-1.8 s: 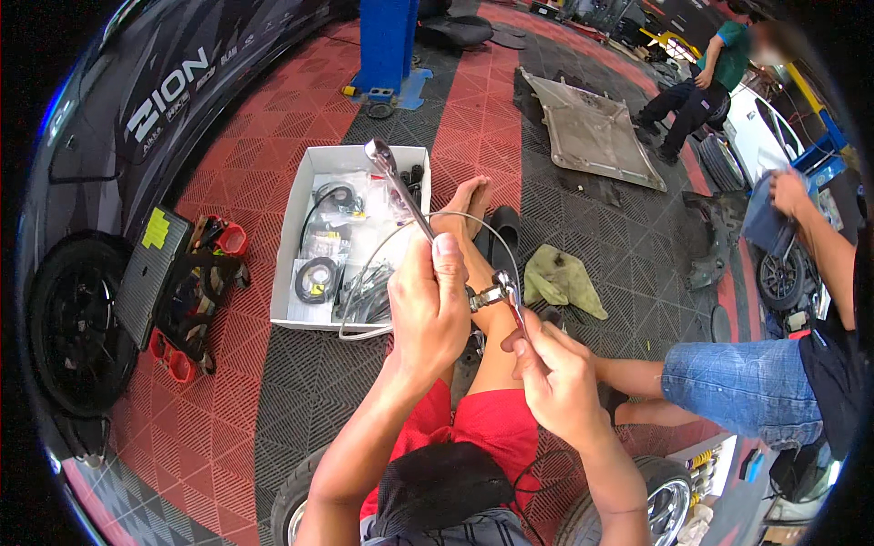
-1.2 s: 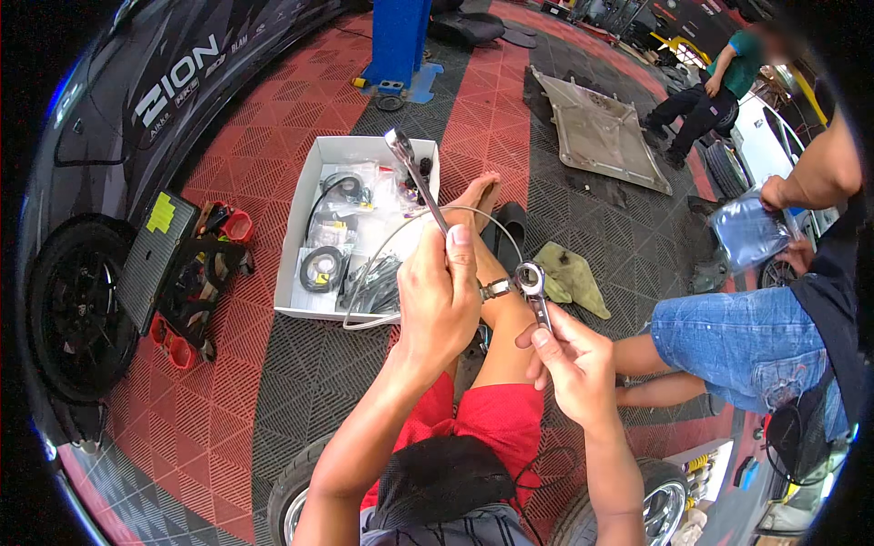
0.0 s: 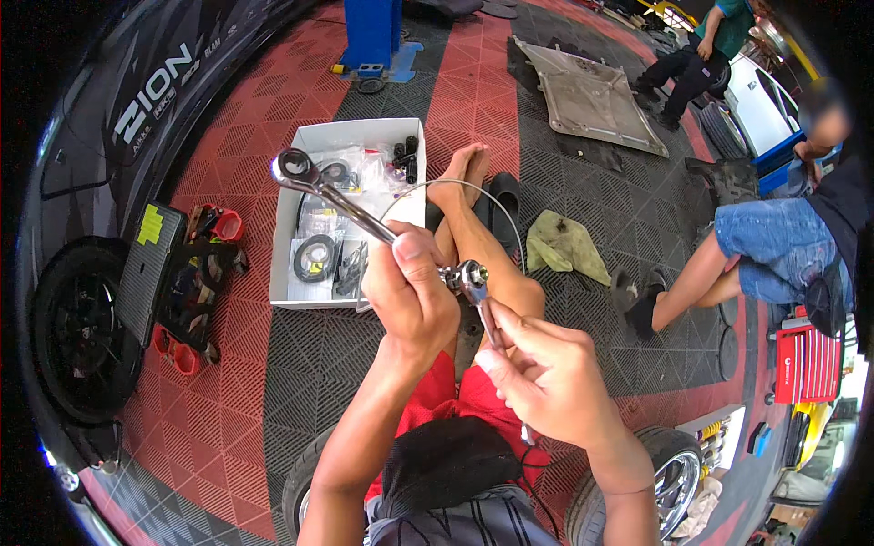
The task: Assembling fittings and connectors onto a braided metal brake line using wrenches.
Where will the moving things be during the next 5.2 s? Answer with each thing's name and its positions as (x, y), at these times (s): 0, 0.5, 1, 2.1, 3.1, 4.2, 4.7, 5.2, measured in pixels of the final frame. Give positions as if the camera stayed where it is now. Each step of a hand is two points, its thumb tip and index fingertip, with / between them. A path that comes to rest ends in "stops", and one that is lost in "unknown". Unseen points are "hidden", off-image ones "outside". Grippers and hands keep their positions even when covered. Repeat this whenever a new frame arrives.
chrome ratcheting combination wrench: (366, 221) (396, 198) (398, 186) (407, 201) (403, 207) (419, 272) (419, 300) (413, 327)
chrome ratcheting combination wrench: (497, 344) (499, 330) (469, 364) (491, 357) (498, 355) (501, 373) (517, 378) (503, 391)
braided metal brake line with fittings: (407, 192) (399, 201) (394, 203) (389, 206) (406, 203) (408, 205) (415, 202) (418, 205)
left hand: (405, 234)/(425, 249) (426, 224)/(439, 242) (409, 212)/(433, 239) (425, 222)/(433, 242) (430, 236)/(440, 249) (481, 323)/(465, 300) (470, 329)/(462, 315) (472, 341)/(463, 326)
right hand: (491, 357)/(491, 301) (497, 348)/(495, 298) (478, 422)/(452, 367) (477, 385)/(468, 354) (487, 378)/(486, 365) (506, 355)/(463, 363) (501, 358)/(481, 354) (487, 352)/(471, 347)

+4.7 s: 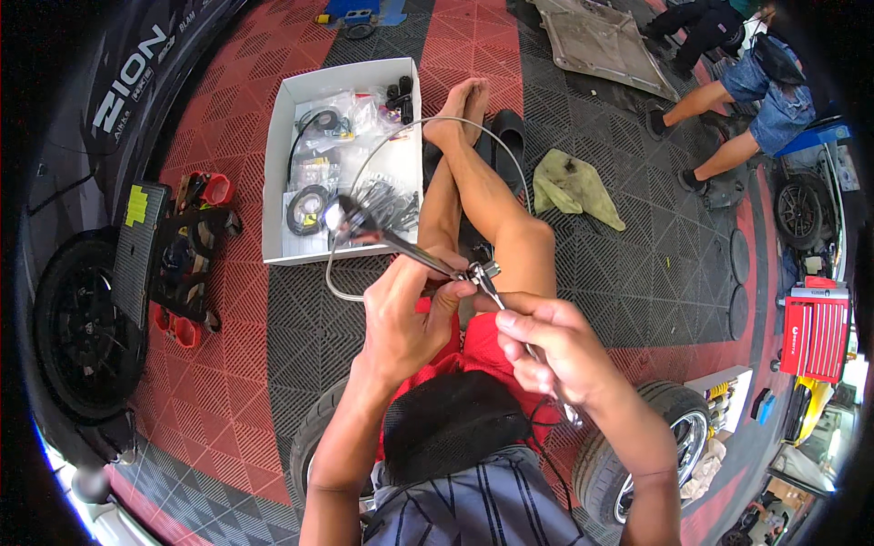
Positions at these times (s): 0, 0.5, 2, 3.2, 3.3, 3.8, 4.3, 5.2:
chrome ratcheting combination wrench: (407, 248) (401, 281) (344, 358) (357, 349) (360, 343) (369, 342) (384, 353) (385, 351)
chrome ratcheting combination wrench: (526, 341) (509, 355) (469, 406) (519, 385) (527, 389) (543, 358) (494, 390) (492, 379)
braided metal brake line with fittings: (396, 132) (401, 136) (427, 158) (351, 198) (349, 199) (354, 193) (364, 190) (357, 193)
left hand: (469, 282)/(459, 265) (472, 296)/(461, 278) (447, 384)/(416, 347) (467, 368)/(442, 341) (464, 364)/(439, 338) (455, 360)/(440, 342) (460, 359)/(447, 341) (456, 353)/(446, 334)
right hand: (507, 316)/(484, 311) (490, 310)/(472, 302) (446, 395)/(458, 332) (516, 352)/(489, 316) (519, 344)/(504, 312) (542, 311)/(514, 328) (500, 341)/(468, 393) (497, 342)/(470, 370)

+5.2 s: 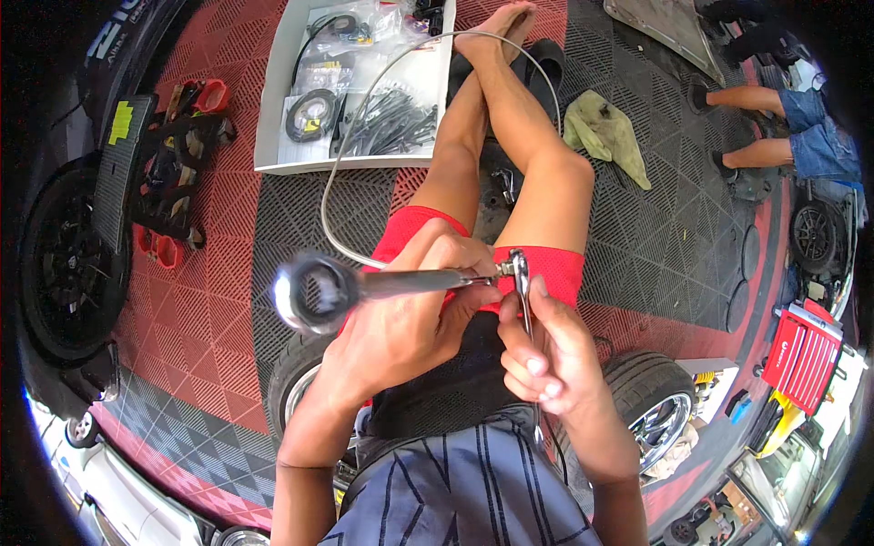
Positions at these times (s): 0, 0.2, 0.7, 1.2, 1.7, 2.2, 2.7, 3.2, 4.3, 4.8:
chrome ratcheting combination wrench: (396, 284) (393, 274) (394, 277) (379, 256) (382, 250) (399, 204) (376, 164) (433, 150) (491, 193) (522, 192)
chrome ratcheting combination wrench: (529, 334) (530, 349) (526, 345) (517, 347) (519, 352) (516, 359) (513, 324) (536, 333) (542, 404) (553, 392)
braided metal brake line with fittings: (384, 71) (384, 70) (380, 70) (378, 75) (374, 73) (373, 74) (380, 73) (382, 79) (373, 86) (381, 78)
left hand: (488, 295)/(483, 270) (485, 293)/(483, 270) (483, 289)/(481, 262) (484, 286)/(469, 257) (486, 294)/(475, 264) (478, 288)/(472, 252) (452, 246)/(435, 225) (475, 257)/(464, 228) (507, 317)/(502, 302) (516, 311)/(489, 247)
right hand: (541, 289)/(503, 320) (533, 293)/(495, 321) (532, 285)/(488, 324) (515, 284)/(477, 324) (522, 288)/(501, 330) (515, 282)/(499, 313) (567, 402)/(523, 319) (551, 446)/(542, 365) (491, 387)/(537, 172) (520, 359)/(539, 199)

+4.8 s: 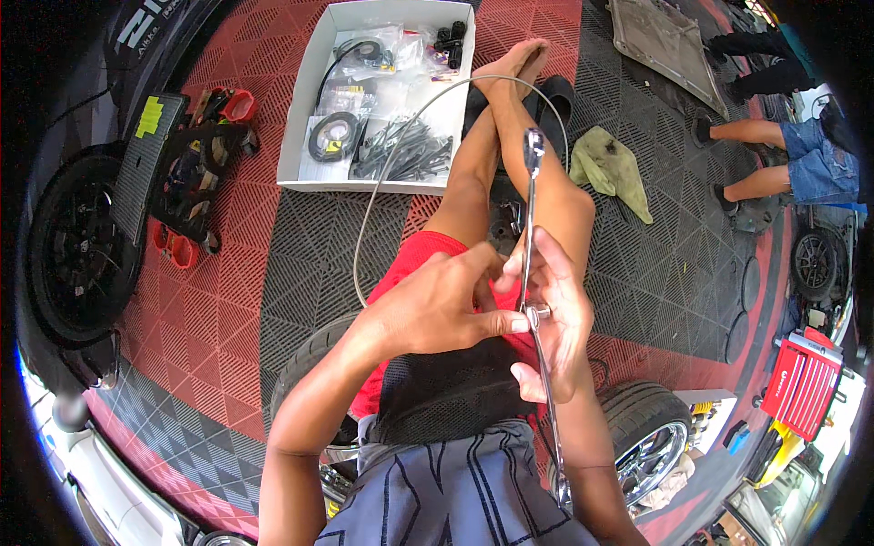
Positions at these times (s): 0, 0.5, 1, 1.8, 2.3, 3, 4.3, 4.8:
chrome ratcheting combination wrench: (529, 225) (501, 234) (459, 239) (435, 283) (445, 275) (395, 271) (406, 304) (423, 324)
chrome ratcheting combination wrench: (549, 396) (542, 391) (531, 394) (519, 395) (511, 386) (539, 359) (567, 270) (536, 268)
braided metal brake line with fittings: (414, 117) (404, 131) (403, 138) (423, 120) (410, 125) (427, 127) (427, 114) (440, 111)
left hand: (519, 327)/(498, 272) (501, 169)/(509, 153) (418, 177)/(448, 169) (352, 242)/(416, 288) (376, 235)/(433, 274) (318, 204)/(344, 249) (440, 256)/(446, 266) (470, 294)/(474, 291)
right hand: (521, 368)/(542, 232) (508, 365)/(509, 242) (485, 353)/(497, 281) (468, 368)/(489, 299) (474, 339)/(483, 301) (517, 303)/(524, 275) (518, 301)/(504, 285) (486, 315)/(480, 300)

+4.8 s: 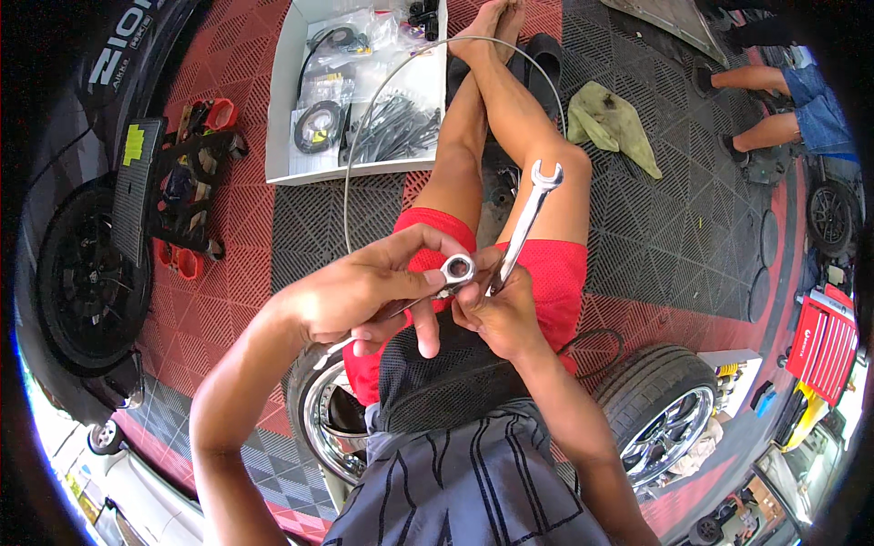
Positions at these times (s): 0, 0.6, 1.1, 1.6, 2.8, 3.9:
chrome ratcheting combination wrench: (396, 307) (358, 274) (365, 283) (403, 184) (454, 202) (470, 222)
chrome ratcheting combination wrench: (520, 232) (518, 229) (564, 213) (553, 224) (574, 242) (567, 237)
braided metal brake line with fittings: (388, 79) (379, 81) (379, 75) (367, 83) (348, 107) (346, 105)
left hand: (441, 269)/(451, 265) (417, 254)/(425, 257) (381, 251)/(396, 208) (383, 147)/(373, 120) (428, 153)/(447, 142) (456, 178)/(468, 173)
right hand: (467, 290)/(463, 273) (440, 281)/(435, 259) (503, 259)/(492, 238) (510, 255)/(494, 238) (515, 268)/(512, 249) (506, 264)/(502, 246)

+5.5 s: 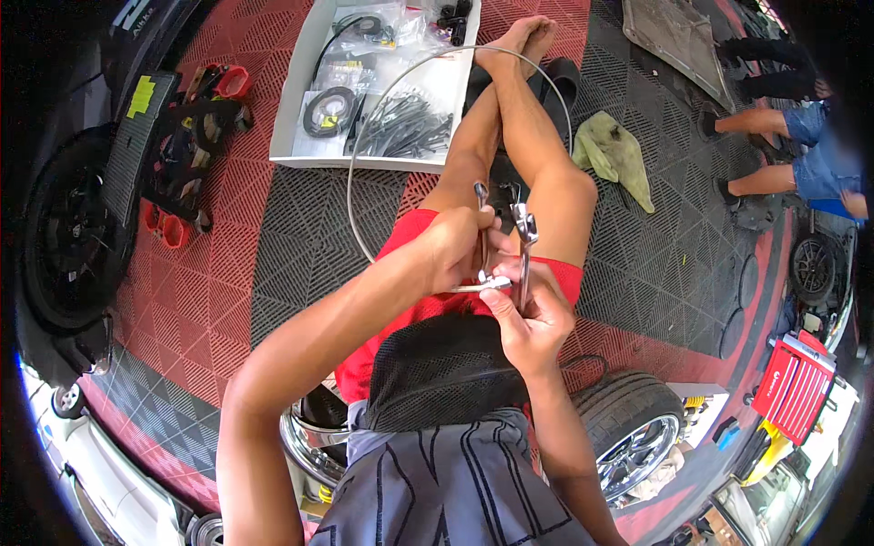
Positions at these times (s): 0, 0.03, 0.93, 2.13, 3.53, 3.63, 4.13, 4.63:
chrome ratcheting combination wrench: (483, 235) (485, 237) (490, 217) (520, 174) (503, 190) stops
chrome ratcheting combination wrench: (526, 259) (526, 260) (513, 265) (672, 272) (575, 320) (565, 331) (598, 329) (617, 298)
braided metal brake line with fittings: (388, 87) (390, 87) (392, 81) (429, 47) (464, 15) (479, 25) (494, 21) (483, 20)
left hand: (491, 219)/(495, 224) (491, 218)/(497, 227) (496, 237)/(490, 249) (529, 178)/(531, 203) (540, 249)/(518, 208) (534, 243)/(509, 207) (528, 248)/(510, 213) (530, 257)/(509, 219)
right hand: (491, 291)/(505, 272) (490, 292)/(504, 273) (486, 297)/(494, 277) (668, 279)/(676, 272) (565, 357)/(589, 357) (550, 359)/(569, 358) (594, 341)/(612, 334) (650, 325)/(653, 308)

